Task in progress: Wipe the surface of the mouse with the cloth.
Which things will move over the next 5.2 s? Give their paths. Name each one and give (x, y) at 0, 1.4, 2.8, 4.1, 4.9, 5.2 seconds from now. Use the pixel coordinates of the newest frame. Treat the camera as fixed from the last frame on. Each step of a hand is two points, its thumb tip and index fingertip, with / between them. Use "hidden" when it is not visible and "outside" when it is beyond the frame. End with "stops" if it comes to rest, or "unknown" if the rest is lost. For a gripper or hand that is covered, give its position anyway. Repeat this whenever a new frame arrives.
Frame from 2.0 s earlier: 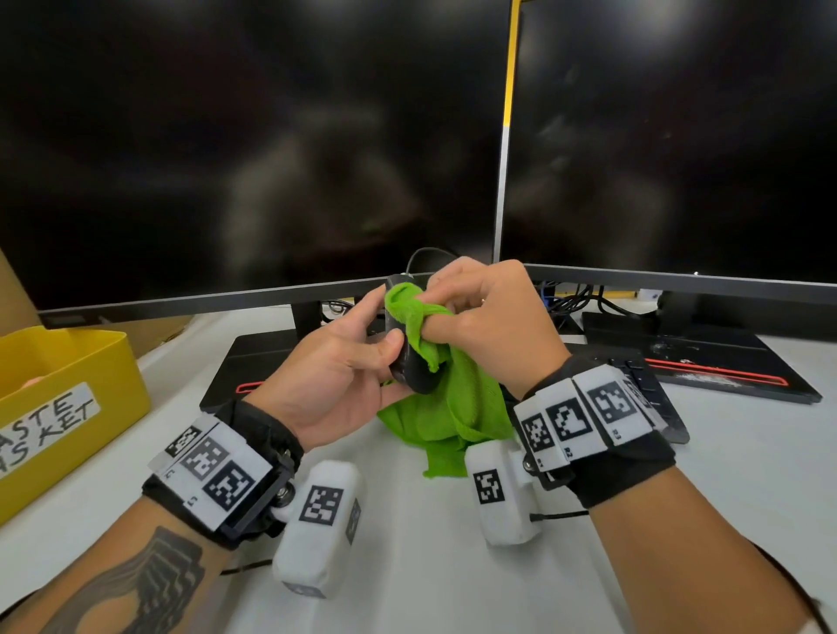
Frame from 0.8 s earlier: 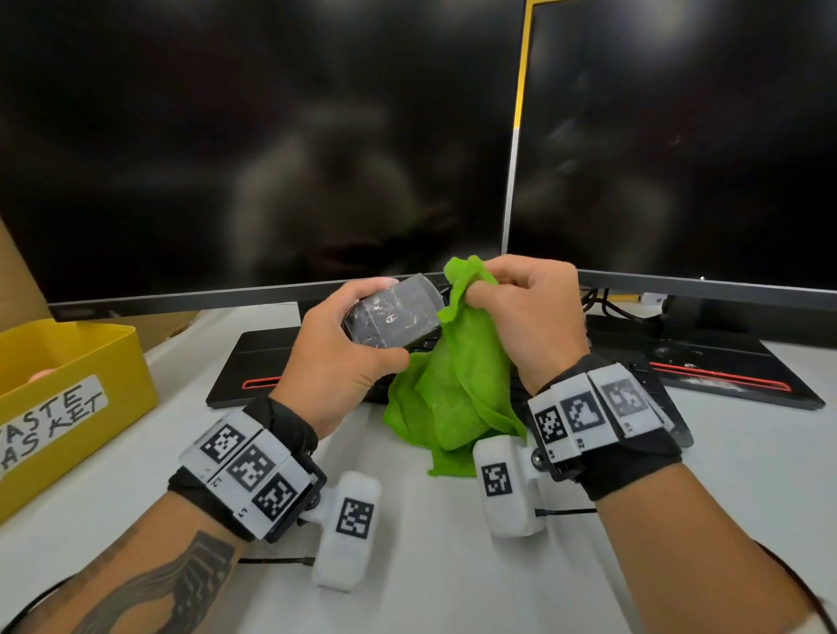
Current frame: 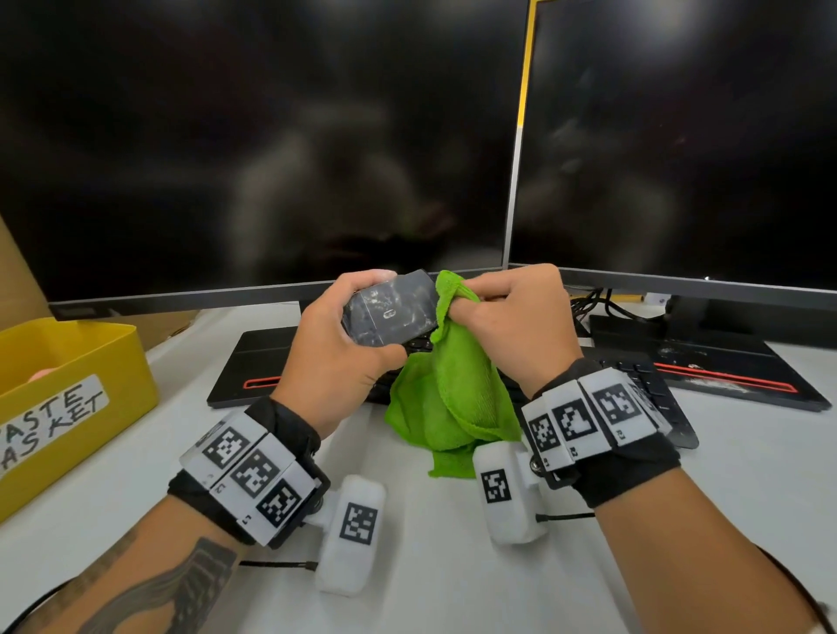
black wired computer mouse: (391, 310) (398, 336) (411, 339) (397, 338) (397, 334) (406, 331)
green microfiber cloth: (451, 384) (447, 392) (455, 390) (449, 397) (447, 404) (455, 399)
left hand: (405, 358)/(399, 283) (392, 296)/(417, 287) (399, 299)/(427, 292) (392, 298)/(415, 283) stops
right hand: (448, 290)/(445, 296) (419, 303)/(416, 285) (442, 296)/(430, 286) (419, 325)/(408, 313) (425, 332)/(407, 326) (460, 325)/(453, 333)

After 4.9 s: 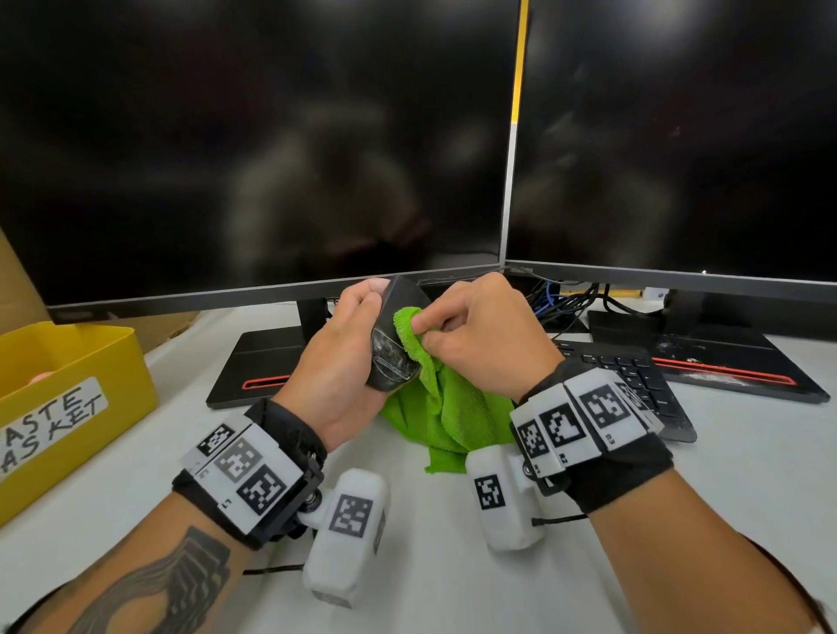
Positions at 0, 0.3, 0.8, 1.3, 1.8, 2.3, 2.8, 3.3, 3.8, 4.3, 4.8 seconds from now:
left hand: (379, 295)/(404, 280) (383, 294)/(408, 283) (375, 276)/(402, 277) (379, 278)/(402, 279) (384, 278)/(409, 283) (383, 281)/(410, 282) (386, 283)/(411, 285) (388, 288)/(412, 287) (387, 289)/(409, 287) (384, 289)/(406, 287) (381, 293)/(398, 286)
right hand: (421, 330)/(404, 324) (457, 322)/(449, 330) (407, 304)/(436, 334) (428, 331)/(414, 313) (413, 315)/(422, 306) (413, 318)/(420, 320) (412, 328)/(419, 323) (409, 331)/(413, 323) (409, 340)/(411, 327) (403, 333)/(407, 323) (435, 320)/(425, 307)

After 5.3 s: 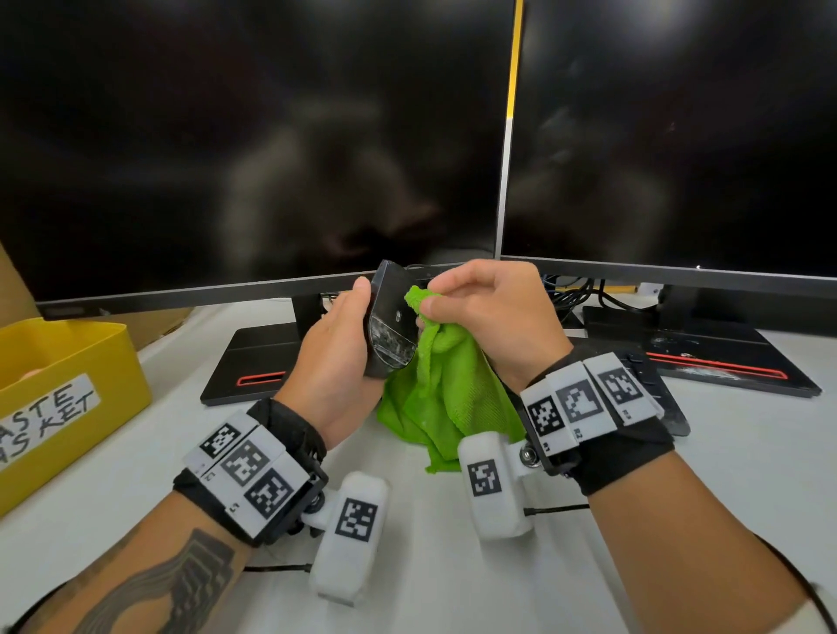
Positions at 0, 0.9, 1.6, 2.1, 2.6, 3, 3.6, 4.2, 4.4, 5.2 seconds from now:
black wired computer mouse: (391, 319) (380, 321) (382, 312) (376, 304) (377, 304) (378, 304) (385, 307) (388, 309) (387, 323) (384, 318)
green microfiber cloth: (442, 388) (442, 399) (442, 375) (426, 396) (426, 391) (427, 390) (430, 392) (431, 393) stops
left hand: (368, 275)/(398, 286) (352, 288)/(392, 294) (348, 278)/(386, 280) (356, 286)/(393, 292) (372, 290)/(407, 297) (370, 292)/(402, 296) (384, 301)/(401, 302) (377, 298)/(394, 295) (372, 298)/(390, 284) (368, 288)/(407, 285)
right hand: (420, 315)/(431, 297) (394, 345)/(420, 345) (448, 279)/(438, 297) (388, 364)/(377, 339) (386, 345)/(378, 324) (387, 332)/(380, 317) (393, 327)/(384, 319) (397, 326)/(388, 321) (416, 334)/(405, 333) (429, 327)/(426, 332)

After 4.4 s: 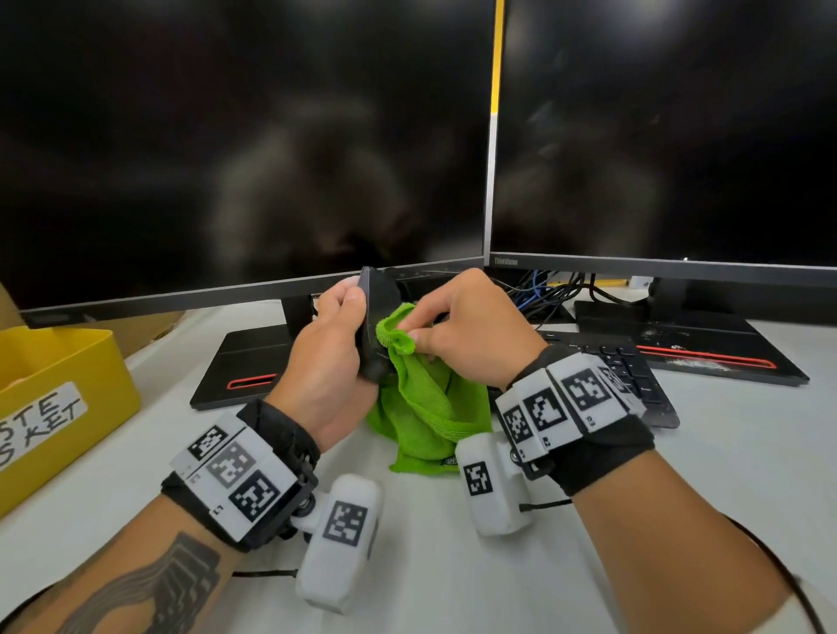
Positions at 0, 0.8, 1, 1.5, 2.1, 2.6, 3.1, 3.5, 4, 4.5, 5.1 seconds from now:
black wired computer mouse: (375, 323) (372, 318) (375, 316) (369, 311) (371, 318) (368, 309) (373, 310) (373, 295) (376, 295) (374, 302) (377, 314)
left hand: (359, 298)/(379, 284) (355, 288)/(395, 285) (356, 282)/(400, 278) (343, 278)/(386, 277) (354, 283)/(396, 283) (345, 281)/(384, 285) (351, 292)/(390, 295) (356, 295)/(393, 297) (372, 304)/(396, 298) (360, 298)/(386, 299) (349, 285)/(400, 280)
right hand: (404, 333)/(394, 332) (417, 325)/(414, 331) (429, 316)/(428, 317) (412, 328)/(397, 325) (404, 328)/(390, 324) (389, 342)/(377, 340) (380, 345)/(369, 340) (361, 343)/(363, 328) (377, 334)/(372, 329) (381, 347)/(373, 342) (426, 306)/(419, 302)

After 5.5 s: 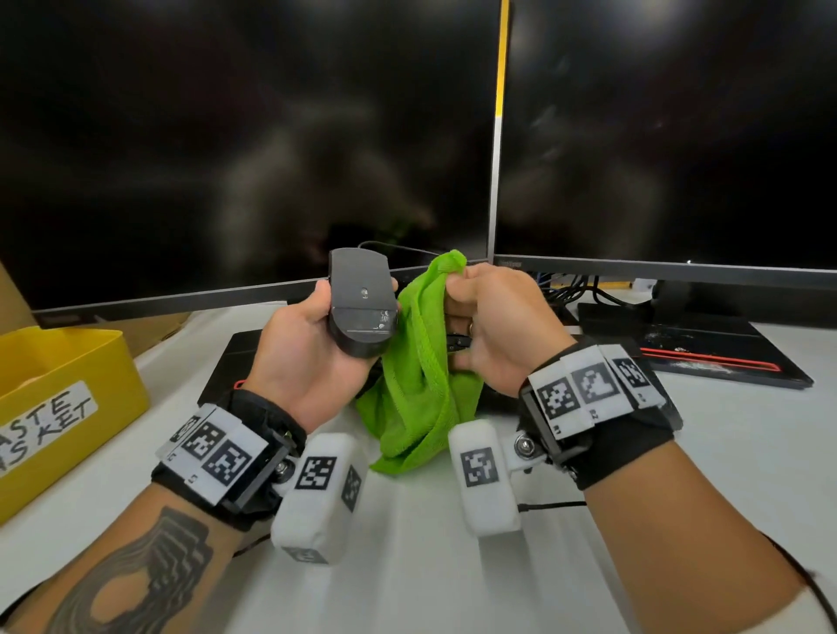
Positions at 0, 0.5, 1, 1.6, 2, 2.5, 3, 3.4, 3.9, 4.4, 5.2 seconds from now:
black wired computer mouse: (362, 301) (363, 297) (360, 296) (380, 283) (415, 289) (440, 298) (450, 310) (429, 317) (418, 305) (416, 295) hidden
green microfiber cloth: (418, 369) (407, 388) (414, 369) (397, 384) (407, 372) (412, 377) (407, 384) (396, 387) (402, 394) (407, 383) (401, 388)
left hand: (325, 280)/(376, 276) (334, 283)/(381, 278) (332, 275)/(367, 261) (379, 299)/(362, 263) (401, 324)/(394, 282) (402, 311)/(416, 320) (401, 313)/(390, 377) (364, 290)/(382, 326) (391, 329)/(398, 283) (407, 307)/(422, 282) (388, 302)/(397, 304)
right hand: (443, 287)/(434, 286) (393, 330)/(404, 333) (455, 294)/(435, 297) (378, 321)/(384, 296) (425, 269)/(399, 292) (459, 267)/(431, 266) (459, 263)/(451, 274) (431, 279)/(427, 292) (418, 316)/(405, 294) (423, 273)/(408, 276) (399, 296)/(397, 309)

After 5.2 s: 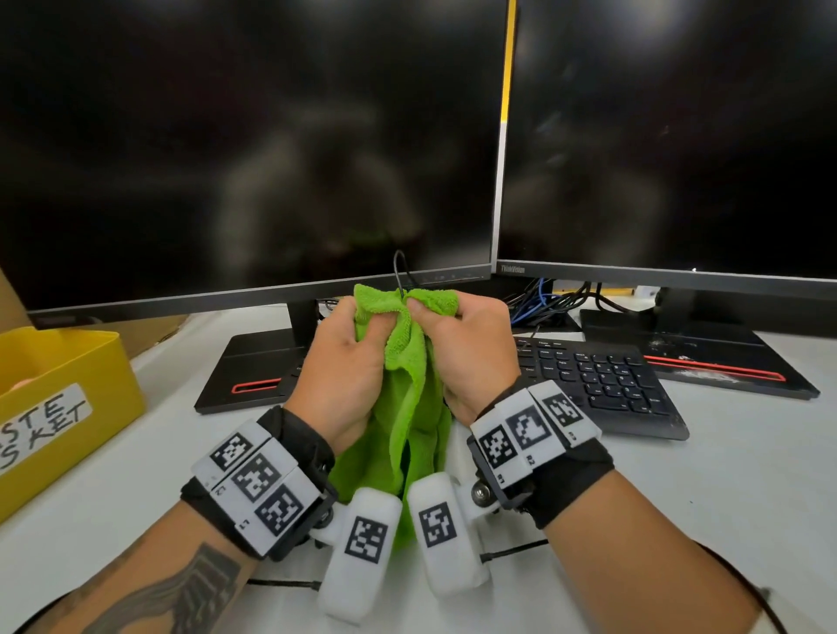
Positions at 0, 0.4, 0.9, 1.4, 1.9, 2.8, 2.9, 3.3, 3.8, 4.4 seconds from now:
black wired computer mouse: hidden hidden (395, 286) (413, 299) (405, 311) (395, 318) hidden hidden hidden (422, 340)
green microfiber cloth: (403, 395) (414, 387) (399, 371) (403, 374) (399, 377) (392, 377) (389, 371) (395, 384) (365, 359) (402, 370)
left hand: (391, 307)/(400, 309) (431, 327)/(421, 289) (371, 276)/(386, 302) (394, 285)/(388, 293) (375, 275)/(386, 303) (355, 286)/(364, 311) (375, 282)/(368, 300) (391, 317)/(399, 314) (349, 278)/(346, 275) (388, 295)/(414, 290)
right hand: (402, 301)/(400, 314) (415, 303)/(412, 295) (400, 295)/(394, 284) (423, 292)/(411, 290) (415, 298)/(415, 303) (405, 299)/(399, 295) (389, 308)/(388, 295) (410, 306)/(396, 305) (374, 317)/(370, 296) (437, 289)/(414, 277)

